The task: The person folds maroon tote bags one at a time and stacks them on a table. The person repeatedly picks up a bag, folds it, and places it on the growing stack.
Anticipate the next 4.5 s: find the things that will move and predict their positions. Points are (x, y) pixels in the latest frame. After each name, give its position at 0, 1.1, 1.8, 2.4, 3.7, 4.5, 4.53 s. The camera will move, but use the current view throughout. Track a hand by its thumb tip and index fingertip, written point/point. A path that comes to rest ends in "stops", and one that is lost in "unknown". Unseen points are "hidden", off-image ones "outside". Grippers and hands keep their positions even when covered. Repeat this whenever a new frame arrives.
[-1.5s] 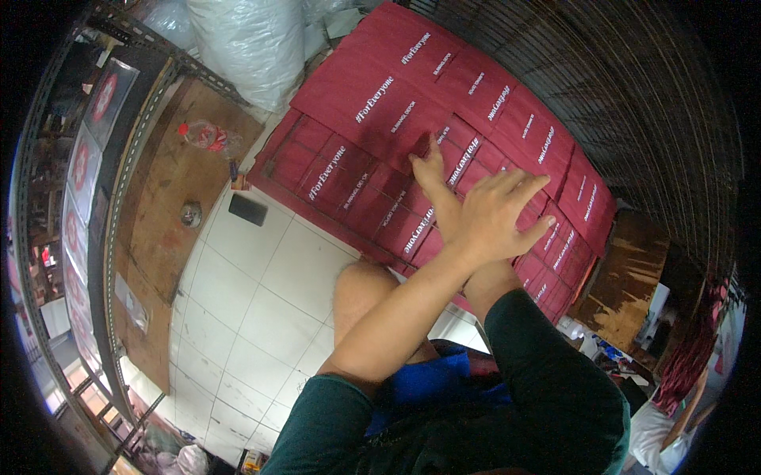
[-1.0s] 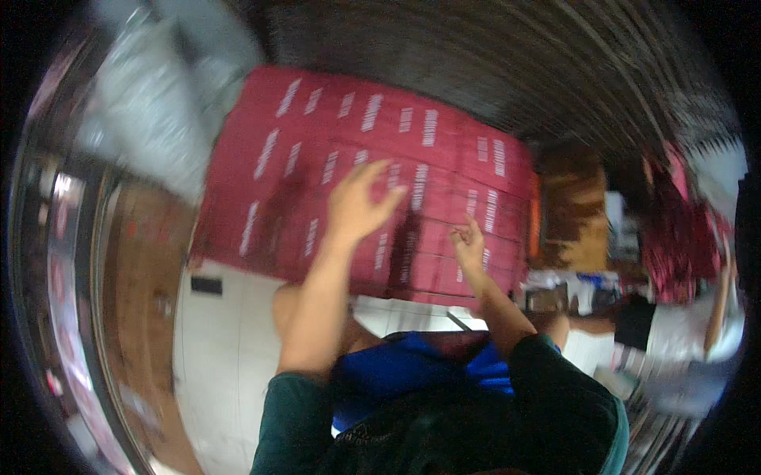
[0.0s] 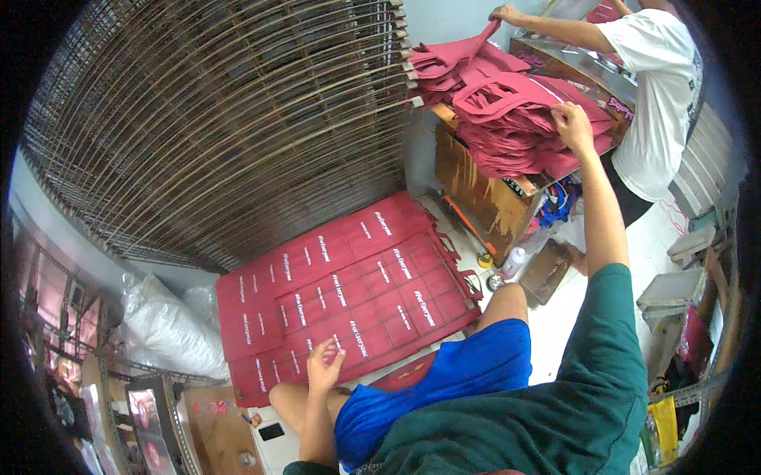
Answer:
maroon printed tote bag: (527, 95) (299, 345) (328, 325) (318, 323) (296, 309) stops
left hand: (344, 353)/(334, 341) (372, 336)/(385, 314) (294, 348)/(297, 330) (297, 348)/(296, 339) (286, 341)/(283, 339) (284, 347)/(280, 346) (284, 347)/(280, 346)
right hand: (555, 111)/(555, 106) (353, 264)/(340, 266) (465, 293)/(437, 298) (423, 287)/(416, 279) (374, 273)/(373, 267) (373, 279)/(380, 270) (374, 279)/(382, 270)

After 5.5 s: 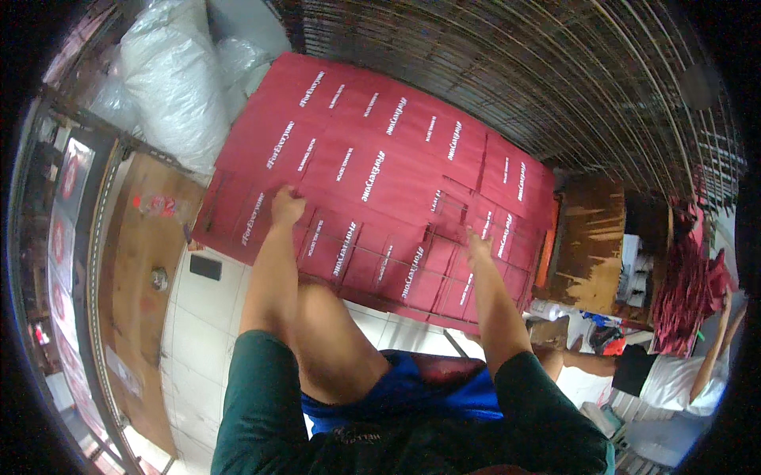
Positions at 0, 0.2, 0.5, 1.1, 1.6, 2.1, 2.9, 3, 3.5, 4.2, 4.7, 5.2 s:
maroon printed tote bag: hidden hidden hidden (703, 309) (709, 331) hidden (623, 364) (574, 380) (512, 346) (468, 214) (437, 206) (437, 202)
left hand: (307, 197)/(299, 188) (301, 197)/(293, 187) (274, 189)/(268, 183) (380, 316)/(364, 287) (382, 309)/(366, 287) (514, 352)/(508, 332) (551, 362)/(556, 338) (505, 367)/(511, 341) (451, 347)/(449, 315) (405, 221)/(398, 203) (383, 218)/(371, 208) (380, 220)/(364, 208)
right hand: (470, 234)/(492, 235) (493, 255)/(514, 252) (611, 310)/(628, 305) (683, 332)/(690, 326) (708, 357)/(712, 350) unknown

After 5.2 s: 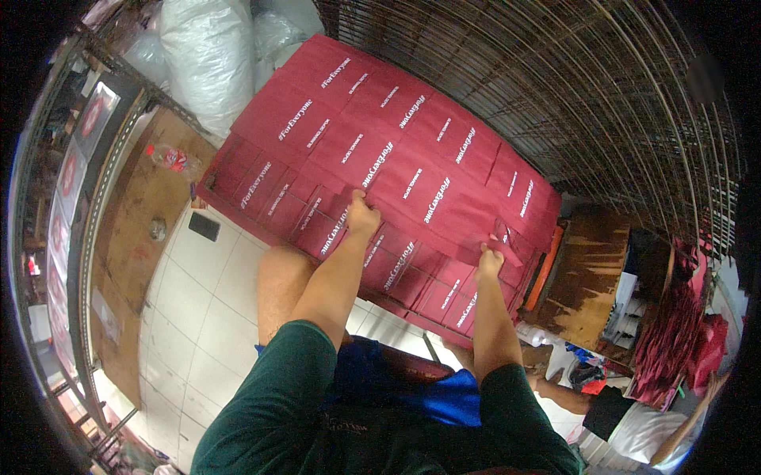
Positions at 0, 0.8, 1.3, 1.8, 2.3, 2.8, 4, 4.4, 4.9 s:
maroon printed tote bag: (434, 199) (434, 201) (434, 200) (439, 202) (453, 208) stops
maroon printed tote bag: hidden hidden hidden hidden (695, 360) (690, 351) (560, 430) (488, 412) (482, 370)
left hand: (375, 208)/(362, 194) (370, 209)/(360, 196) (366, 208)/(357, 195) (365, 206)/(350, 192) (398, 214)/(394, 202) (365, 318)/(363, 296) (487, 432)/(506, 386) (464, 418)/(467, 367) (474, 436)/(494, 372)
right hand: (484, 243)/(492, 234) (500, 255)/(510, 250) (495, 258)/(505, 254) (504, 279)/(517, 278) (656, 394)/(660, 395) (676, 373)/(681, 371) (637, 429)/(645, 416) (508, 418)/(488, 402) (486, 389)/(490, 369)

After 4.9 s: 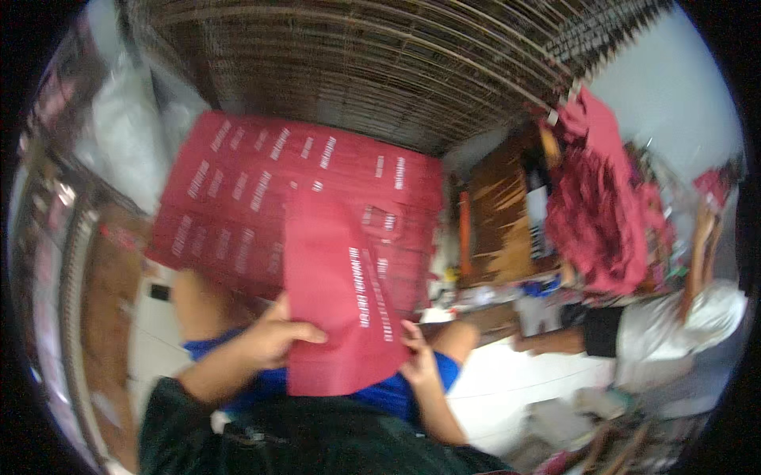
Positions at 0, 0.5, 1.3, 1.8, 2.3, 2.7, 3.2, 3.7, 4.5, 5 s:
maroon printed tote bag: (342, 297) (377, 259) (380, 222) stops
maroon printed tote bag: hidden hidden hidden hidden hidden hidden (615, 191) (613, 191) (547, 251) (285, 260)
left hand: (321, 340)/(330, 282) (327, 248)/(328, 224) (330, 245)/(329, 234) (332, 244)/(329, 234) (334, 245)/(329, 233) (317, 259)/(308, 237) (298, 295)/(287, 267) (294, 315)/(281, 283) (505, 287)/(497, 239) (230, 264)/(232, 242)
right hand: (406, 339)/(404, 321) (455, 275)/(454, 254) (427, 261)/(429, 249) (424, 263)/(428, 251) (422, 263)/(428, 252) (463, 277)/(466, 262) (633, 248)/(638, 249) (636, 240)/(637, 240) (458, 307)/(473, 291) (375, 281)/(365, 270)

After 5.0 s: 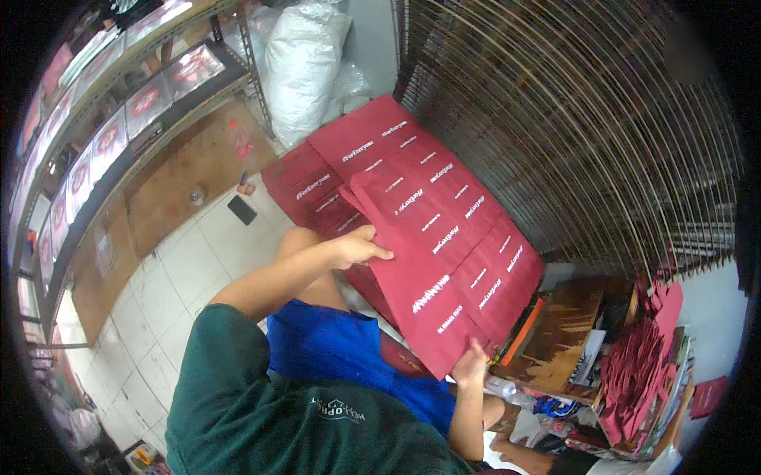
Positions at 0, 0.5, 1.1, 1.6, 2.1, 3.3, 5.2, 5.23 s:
maroon printed tote bag: (419, 279) (354, 173) (310, 186) (313, 188) (314, 188) (313, 181) stops
maroon printed tote bag: hidden hidden hidden hidden hidden hidden (472, 319) (463, 304)
left hand: (392, 257)/(398, 239) (299, 134)/(300, 124) (292, 215)/(278, 204) (289, 212)/(276, 200) (290, 213)/(277, 200) (274, 215)/(261, 206) (433, 280)/(445, 259) (418, 268)/(429, 244)
right hand: (477, 341)/(469, 326) (398, 232)/(428, 219) (346, 231)/(367, 218) (411, 306)/(421, 293) (417, 309)/(427, 300) (507, 347)/(516, 341) (519, 392)/(536, 373) (504, 379)/(518, 361)

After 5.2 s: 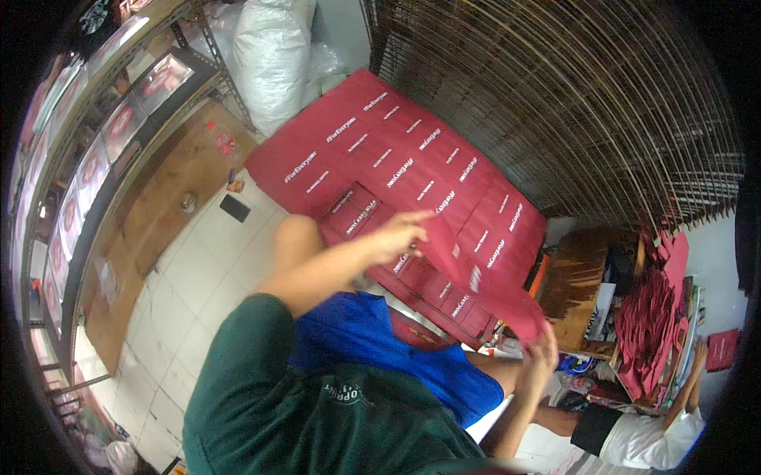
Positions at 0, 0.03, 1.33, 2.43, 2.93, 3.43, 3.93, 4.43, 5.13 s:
maroon printed tote bag: (478, 279) (466, 265) (358, 219) (356, 216) (363, 216) (387, 227) stops
maroon printed tote bag: hidden hidden hidden hidden hidden (669, 322) (667, 332) (656, 389) (562, 339)
left hand: (432, 245)/(441, 221) (414, 235)/(423, 208) (304, 214)/(302, 203) (299, 214)/(295, 205) (288, 211)/(282, 203) (360, 237)/(359, 221) (374, 254)/(374, 239) (488, 324)/(489, 318) (492, 342)/(514, 307)
right hand: (536, 349)/(551, 328) (519, 337)/(531, 317) (379, 287)/(393, 267) (373, 287)/(390, 268) (399, 298)/(407, 281) (654, 352)/(663, 352) (675, 365)/(678, 362) unknown

